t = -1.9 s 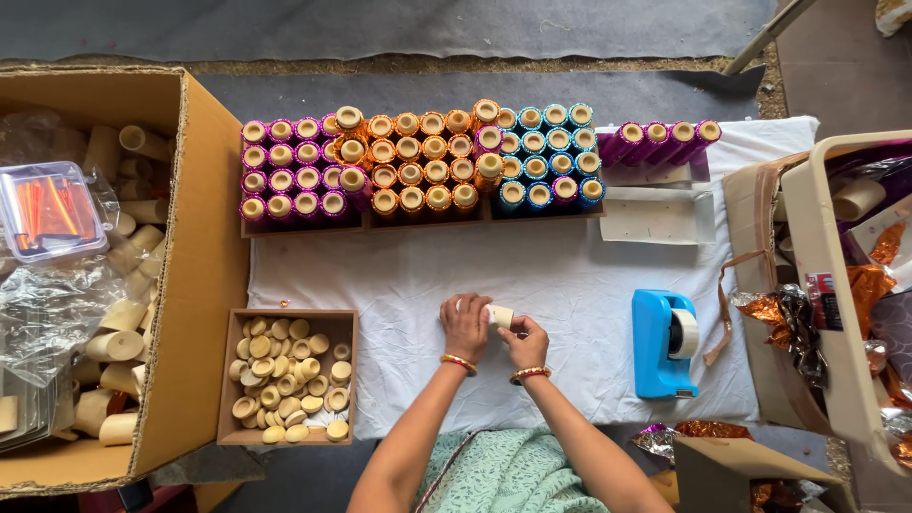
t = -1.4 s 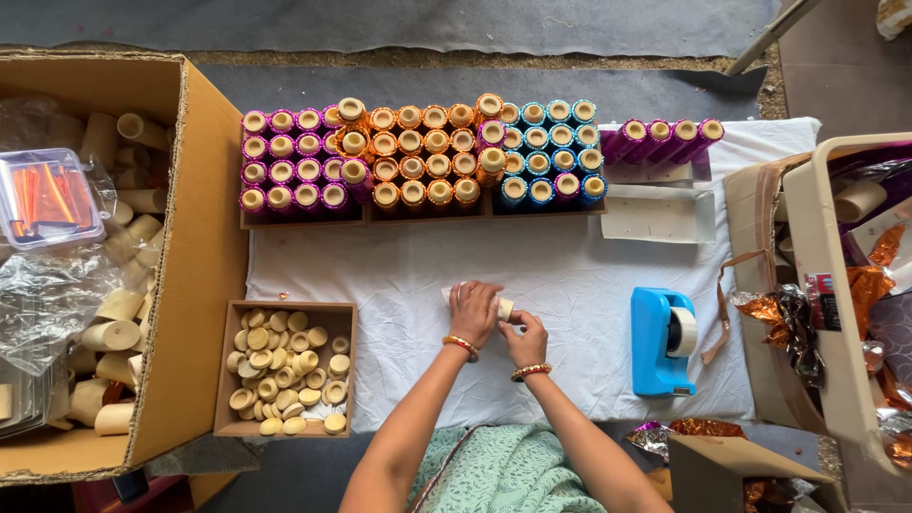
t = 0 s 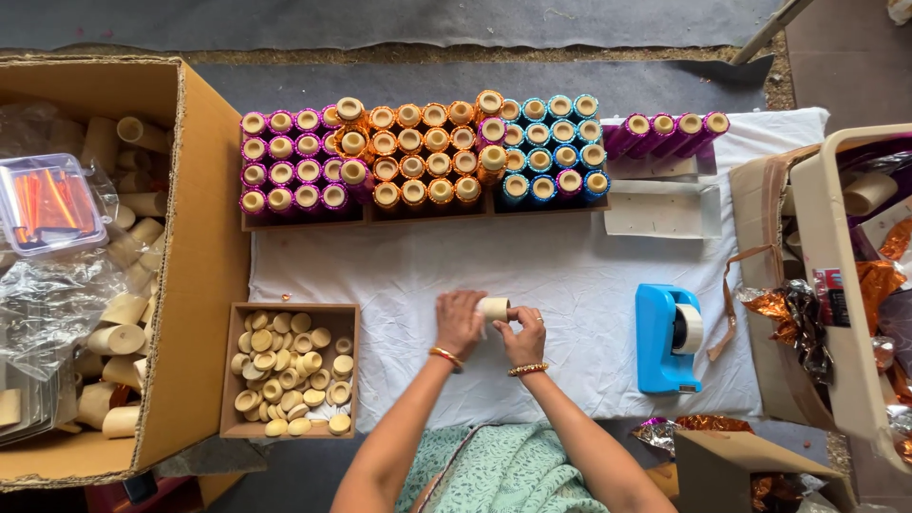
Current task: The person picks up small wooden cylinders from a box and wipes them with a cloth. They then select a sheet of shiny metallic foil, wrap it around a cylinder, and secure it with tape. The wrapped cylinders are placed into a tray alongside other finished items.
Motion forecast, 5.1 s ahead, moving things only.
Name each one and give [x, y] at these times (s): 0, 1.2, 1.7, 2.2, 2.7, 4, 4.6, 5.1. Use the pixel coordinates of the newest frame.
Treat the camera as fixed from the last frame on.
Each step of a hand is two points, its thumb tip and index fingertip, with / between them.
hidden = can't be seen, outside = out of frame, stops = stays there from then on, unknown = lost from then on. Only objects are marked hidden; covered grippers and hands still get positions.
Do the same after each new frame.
small white wiping cloth: [477, 318] [480, 315] [491, 311] [501, 308] [510, 304] hidden hidden [484, 314]
left hand: [482, 313]/[484, 293] [483, 310]/[483, 306] [481, 304]/[481, 307] [497, 300]/[497, 302] [510, 292]/[510, 305] [490, 297]/[489, 305] [491, 298]/[493, 307] [489, 277]/[503, 294]

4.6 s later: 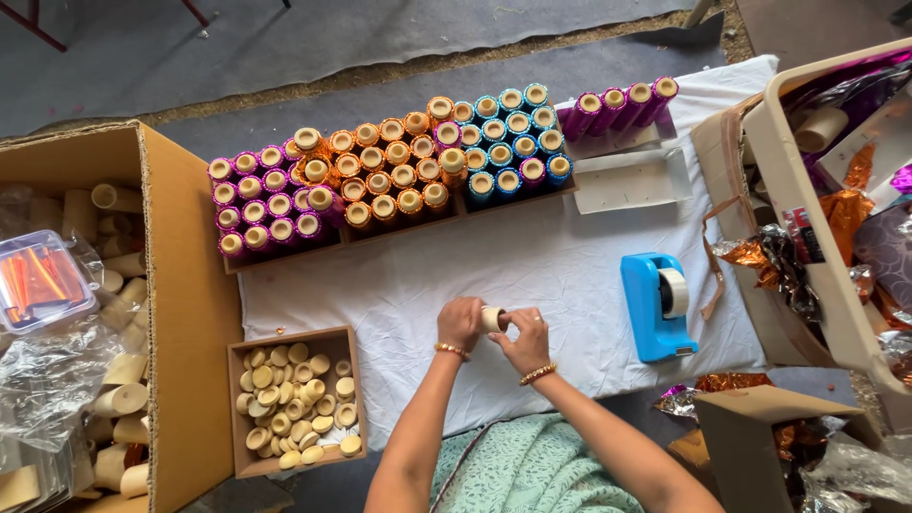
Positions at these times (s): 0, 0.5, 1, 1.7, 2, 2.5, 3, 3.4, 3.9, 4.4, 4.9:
hollow wooden cylinder: [492, 319] [489, 310] [484, 330] [510, 264] [508, 272] stops
small white wiping cloth: hidden [475, 317] [471, 310] [444, 327] [442, 327] [434, 330] [434, 330] [434, 330] [431, 332] [437, 340] [472, 327]
round wooden cap: hidden hidden hidden hidden hidden hidden hidden [325, 352] [498, 340] [491, 337] [482, 333]
left hand: [478, 301]/[482, 310] [474, 281]/[491, 294] [470, 303]/[474, 321] [478, 357]/[458, 312] [452, 340]/[436, 309] [454, 398]/[464, 391] [338, 376]/[339, 369] [341, 356]/[323, 339] [473, 355]/[458, 318] [440, 342]/[436, 347] [477, 333]/[464, 317]
right hand: [495, 337]/[501, 325] [501, 323]/[503, 320] [483, 342]/[493, 342] [503, 289]/[515, 243] [537, 314]/[555, 279] [509, 349]/[499, 325] [512, 351]/[496, 336] [505, 359]/[495, 341] [495, 320]/[484, 321] [492, 344]/[482, 326] [483, 335]/[474, 320]

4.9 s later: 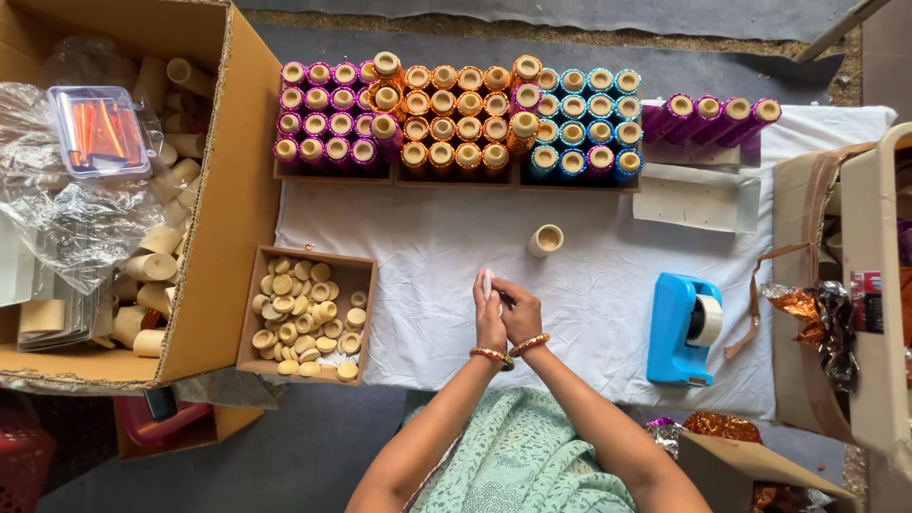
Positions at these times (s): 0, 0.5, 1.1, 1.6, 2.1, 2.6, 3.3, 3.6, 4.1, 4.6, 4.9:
small white wiping cloth: [487, 285] [481, 277] [490, 280] [492, 283] [486, 277] [489, 279] [484, 271] [497, 301] [481, 281] [482, 295] [480, 292]
left hand: [491, 292]/[482, 273] [469, 282]/[482, 275] [477, 265]/[502, 271] [474, 272]/[485, 260] [485, 279]/[482, 260] [471, 268]/[491, 256] [466, 265]/[492, 251] [478, 280]/[495, 270] [468, 268]/[492, 254] [468, 276]/[493, 264] [463, 274]/[494, 264]
right hand: [497, 294]/[493, 277] [487, 297]/[482, 278] [482, 307]/[473, 291] [489, 302]/[484, 293] [492, 286]/[488, 267] [488, 284]/[484, 263] [479, 291]/[478, 278] [493, 283]/[485, 269] [488, 289]/[479, 277] [488, 302]/[474, 289] [482, 307]/[471, 291]

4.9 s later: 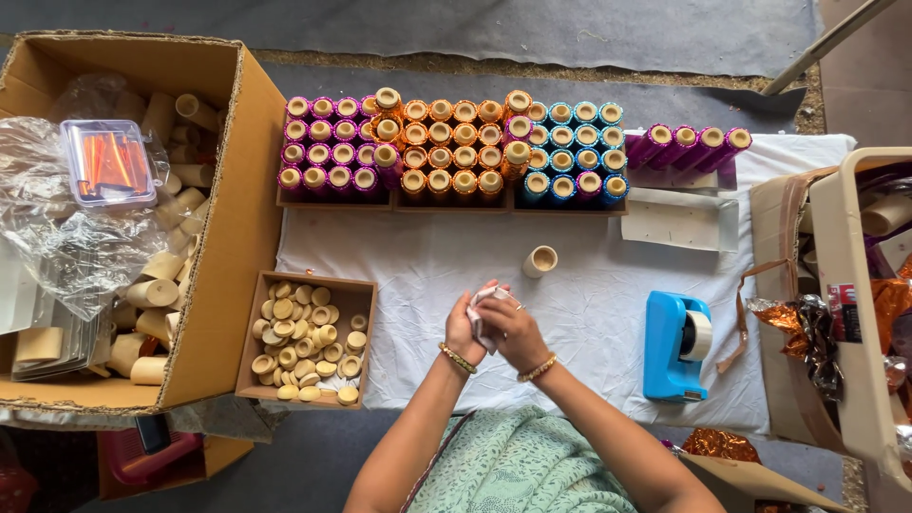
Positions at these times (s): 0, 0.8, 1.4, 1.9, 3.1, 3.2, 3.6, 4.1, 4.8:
left hand: [467, 294]/[497, 284] [464, 290]/[496, 280] [453, 286]/[491, 273] [468, 290]/[494, 272] [462, 289]/[488, 278] [452, 285]/[481, 268] [469, 287]/[491, 279] [478, 285]/[492, 279] [475, 281]/[501, 282]
right hand: [487, 326]/[476, 310] [492, 306]/[486, 289] [482, 324]/[478, 308] [488, 303]/[484, 295] [483, 311]/[476, 298] [479, 327]/[471, 314] [485, 313]/[482, 289] [495, 300]/[498, 289] [496, 299]/[492, 285]

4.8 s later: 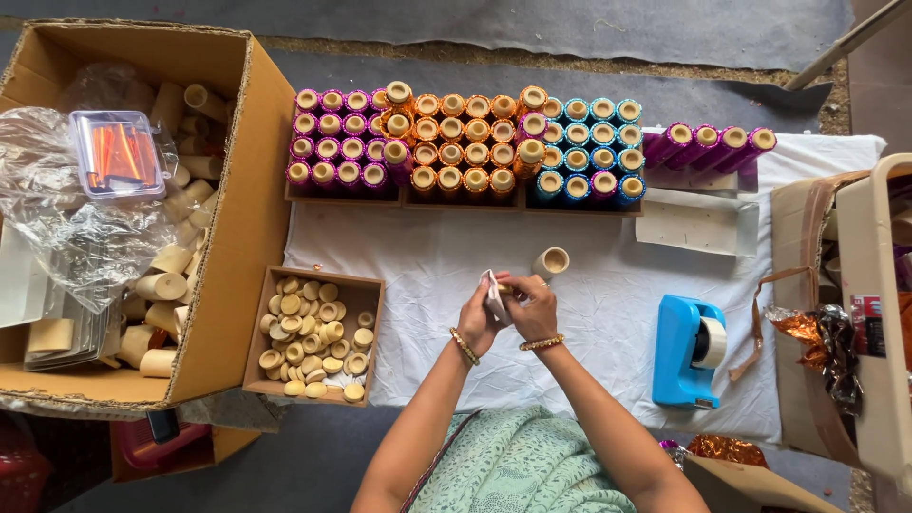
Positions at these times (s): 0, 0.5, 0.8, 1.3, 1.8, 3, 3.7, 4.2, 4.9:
small white wiping cloth: [494, 298] [472, 307] [512, 298] [498, 301] [492, 289] [501, 292] [502, 303] [502, 306] [508, 280]
round wooden cap: [506, 289] [492, 282] [492, 285] [494, 284] hidden hidden [488, 297] stops
left hand: [482, 277]/[508, 277] [453, 306]/[450, 298] [482, 312]/[482, 296] [485, 295]/[486, 278] [483, 296]/[481, 281] [490, 293]/[487, 282] [481, 301]/[496, 271] [485, 297]/[494, 264] [486, 299]/[485, 260]
right hand: [503, 295]/[499, 281] [497, 303]/[504, 276] [517, 301]/[508, 288] [512, 316]/[499, 300] [505, 305]/[488, 294] [511, 300]/[501, 286] [511, 308]/[505, 298] [511, 314]/[505, 302] [513, 299]/[512, 288]

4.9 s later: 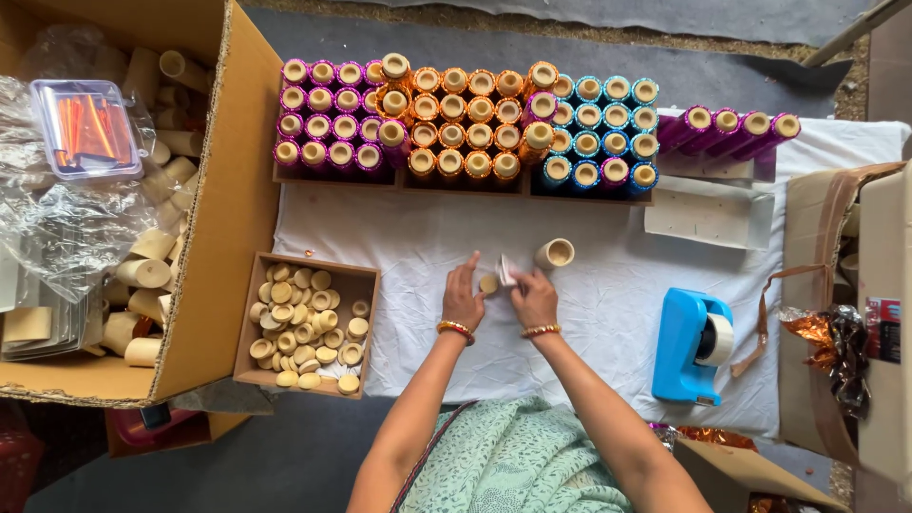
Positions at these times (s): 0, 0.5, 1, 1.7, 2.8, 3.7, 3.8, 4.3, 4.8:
small white wiping cloth: [506, 272] [500, 290] [496, 286] [509, 265] [503, 279] [488, 269] [495, 281] [524, 301] [575, 297]
left hand: [483, 293]/[483, 253] [476, 291]/[480, 252] [479, 289]/[478, 250] [482, 292]/[480, 246] [482, 296]/[485, 254] [476, 282]/[478, 246] [480, 288]/[480, 251] [491, 291]/[482, 275] [469, 288]/[464, 274]
right hand: [511, 292]/[509, 281] [506, 306]/[500, 294] [503, 298]/[499, 284] [515, 288]/[512, 277] [510, 302]/[506, 289] [492, 287]/[485, 270] [499, 300]/[498, 283] [539, 318]/[523, 301] [571, 326]/[576, 301]

